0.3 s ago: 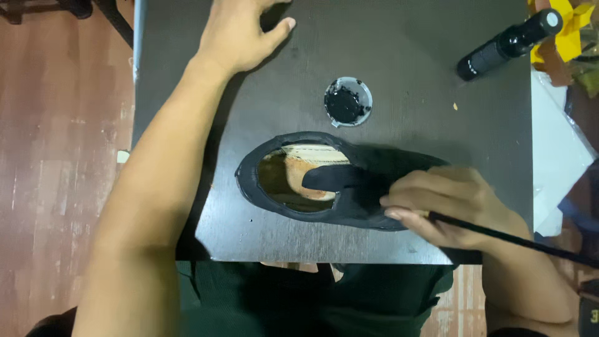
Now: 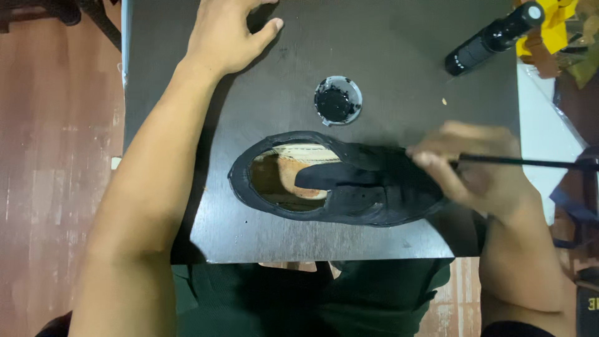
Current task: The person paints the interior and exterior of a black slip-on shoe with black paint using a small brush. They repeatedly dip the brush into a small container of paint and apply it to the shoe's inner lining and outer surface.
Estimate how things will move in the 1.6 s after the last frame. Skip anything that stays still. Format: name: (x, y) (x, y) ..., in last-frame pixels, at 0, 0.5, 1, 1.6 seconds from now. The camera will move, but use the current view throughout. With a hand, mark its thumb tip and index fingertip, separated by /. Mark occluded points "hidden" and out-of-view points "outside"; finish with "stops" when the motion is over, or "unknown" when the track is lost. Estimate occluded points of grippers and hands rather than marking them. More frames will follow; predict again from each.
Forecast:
small black paintbrush: (515, 161) (474, 100) (456, 138) (411, 158)
black canvas shoe: (339, 181) (339, 181) (339, 181) (295, 158)
left hand: (275, 22)/(272, 2) (257, 38)/(256, 25) (191, 54)/(209, 49) (183, 87)/(206, 77)
right hand: (417, 161)/(411, 157) (400, 133)/(396, 143) (417, 118)/(403, 116) (388, 148)/(363, 147)

